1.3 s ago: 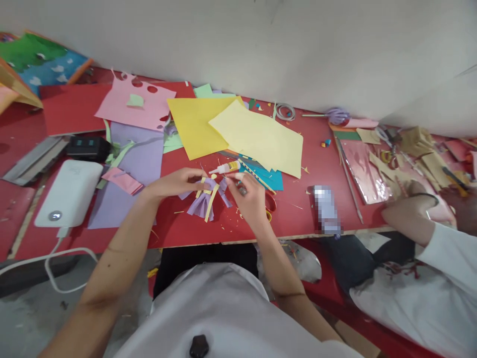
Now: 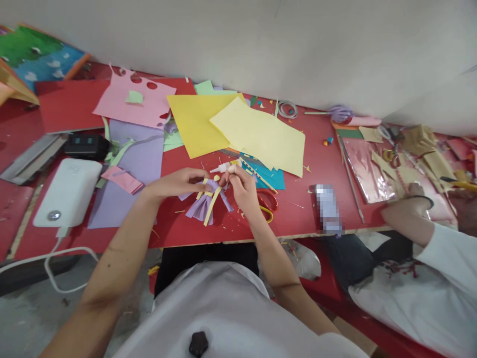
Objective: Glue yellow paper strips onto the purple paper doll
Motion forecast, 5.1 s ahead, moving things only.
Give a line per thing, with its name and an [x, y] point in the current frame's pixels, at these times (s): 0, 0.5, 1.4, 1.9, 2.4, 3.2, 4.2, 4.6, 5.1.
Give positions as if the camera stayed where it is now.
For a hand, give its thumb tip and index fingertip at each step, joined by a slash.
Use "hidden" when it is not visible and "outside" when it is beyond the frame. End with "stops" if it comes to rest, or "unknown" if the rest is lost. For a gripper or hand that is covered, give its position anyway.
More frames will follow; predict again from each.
purple paper doll with yellow trim: [208, 200] [211, 197] [208, 159] [220, 164] [203, 191] stops
left hand: [215, 189]/[208, 191] [214, 190]/[212, 190] [210, 170]/[215, 160] [209, 170]/[215, 161] [209, 169]/[208, 173] stops
right hand: [231, 176]/[227, 183] [228, 172]/[225, 184] [210, 172]/[216, 166] [227, 164]/[224, 162] [212, 177]/[210, 176] [234, 170]/[225, 166] [224, 162]/[228, 165] [223, 162]/[229, 165] [223, 166]/[228, 161]

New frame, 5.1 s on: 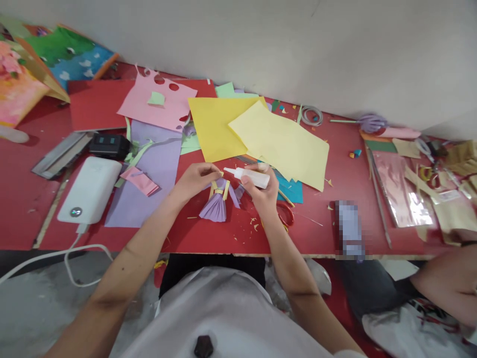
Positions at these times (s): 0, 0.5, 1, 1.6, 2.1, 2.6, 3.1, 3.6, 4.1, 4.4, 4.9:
white glue bottle with yellow label: [252, 178] [243, 177] [241, 177] [239, 178] [234, 181] [234, 180] [231, 182] [238, 179] [239, 181] stops
left hand: [224, 173]/[222, 178] [225, 175]/[224, 179] [222, 175]/[225, 179] [218, 164]/[218, 166] [213, 165]/[215, 170] [214, 162]/[214, 168] [210, 163]/[210, 169] [214, 166]/[216, 171] [218, 165]/[216, 174] [215, 164]/[217, 174] [212, 166]/[214, 176]
right hand: [242, 176]/[247, 170] [235, 181]/[238, 170] [234, 181]/[236, 171] [232, 182]/[231, 173] [236, 185]/[222, 185] [229, 188]/[224, 178] [224, 193]/[221, 181] [243, 178]/[235, 186] [239, 183]/[231, 182] [233, 187]/[230, 178] [232, 190]/[230, 178]

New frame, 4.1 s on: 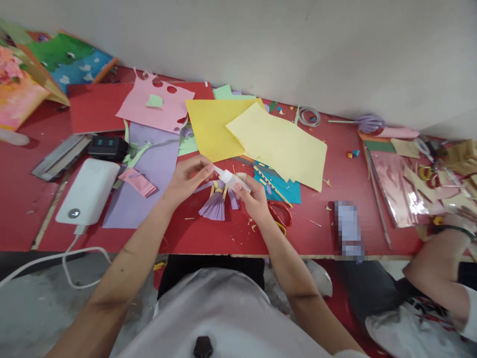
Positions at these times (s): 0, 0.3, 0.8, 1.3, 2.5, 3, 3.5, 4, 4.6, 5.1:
white glue bottle with yellow label: [235, 182] [234, 184] [233, 185] [234, 186] [235, 182] [235, 186] [246, 174] stops
left hand: [214, 166]/[212, 175] [212, 165]/[213, 175] [209, 167]/[211, 177] [209, 169]/[213, 178] [214, 172]/[212, 181] [213, 176]/[213, 181] [197, 166]/[201, 174] [208, 169]/[206, 170] [204, 163]/[203, 175] [200, 167]/[206, 171]
right hand: [235, 183]/[228, 183] [230, 188]/[227, 178] [228, 191]/[227, 179] [239, 178]/[228, 189] [236, 185]/[231, 180] [240, 178]/[232, 190] [250, 170]/[250, 176] [258, 166]/[258, 180] [258, 165]/[256, 178] [258, 164]/[255, 177]

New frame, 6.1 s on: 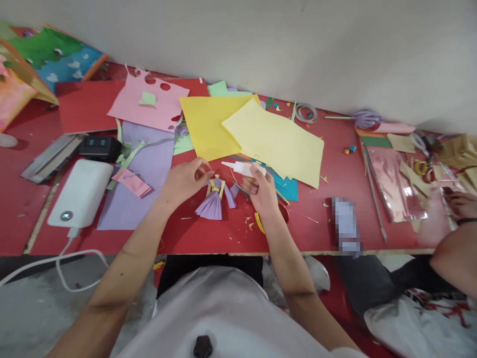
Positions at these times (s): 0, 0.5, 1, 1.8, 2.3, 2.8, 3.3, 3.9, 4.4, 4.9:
white glue bottle with yellow label: [247, 169] [250, 169] [250, 172] [249, 178] [249, 178] [251, 178] [253, 167] [238, 174] [229, 179] [224, 178]
left hand: [213, 173]/[208, 171] [221, 181]/[217, 174] [221, 179]/[215, 175] [222, 177]/[221, 172] stops
right hand: [250, 165]/[249, 171] [259, 161]/[250, 168] [257, 165]/[247, 167] [246, 174]/[245, 170] [248, 174]/[245, 170] [250, 174]/[247, 170] [244, 176]/[254, 158] [229, 183]/[232, 169] [223, 190]/[216, 177] [218, 189]/[211, 174]

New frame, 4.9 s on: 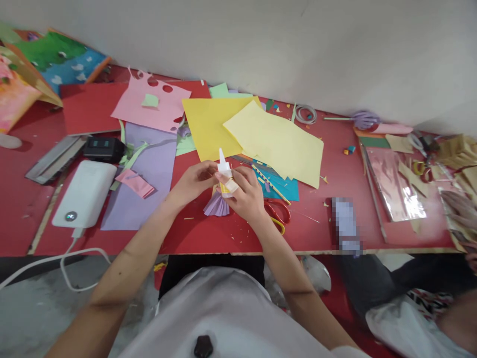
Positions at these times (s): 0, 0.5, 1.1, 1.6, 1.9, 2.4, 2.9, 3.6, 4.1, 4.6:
purple paper doll with yellow trim: [219, 199] [218, 204] [220, 194] [219, 195] [218, 197] [219, 210] [217, 210] [211, 220] stops
white glue bottle with yellow label: [226, 178] [220, 182] [259, 162] [239, 173] [233, 176] [278, 160] [232, 175] [200, 171] [224, 135] [222, 129]
left hand: [225, 178]/[224, 172] [225, 180]/[225, 174] [227, 180]/[224, 175] [227, 179]/[226, 175] [227, 179]/[225, 175] [226, 197]/[228, 192] [220, 197]/[224, 193] [220, 211]/[227, 208] [218, 208]/[224, 204] [215, 208]/[221, 204]
right hand: [220, 189]/[214, 174] [216, 193]/[208, 180] [258, 173]/[258, 155] [231, 191]/[231, 173] [224, 194]/[226, 177] [280, 167]/[279, 153] [225, 180]/[219, 172] [200, 178]/[202, 171] [221, 146]/[221, 141] [221, 138]/[223, 125]

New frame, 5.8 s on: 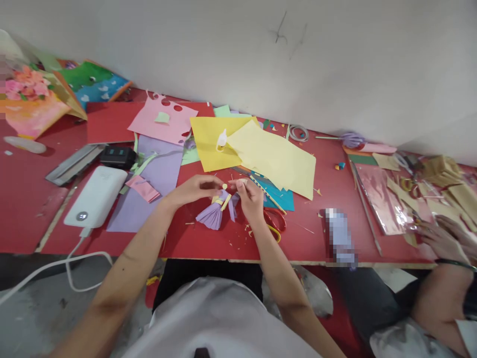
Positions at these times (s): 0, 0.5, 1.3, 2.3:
right hand: [238, 181]/[229, 184] [228, 186]/[225, 186] [226, 187]/[226, 190] [224, 186]/[227, 190]

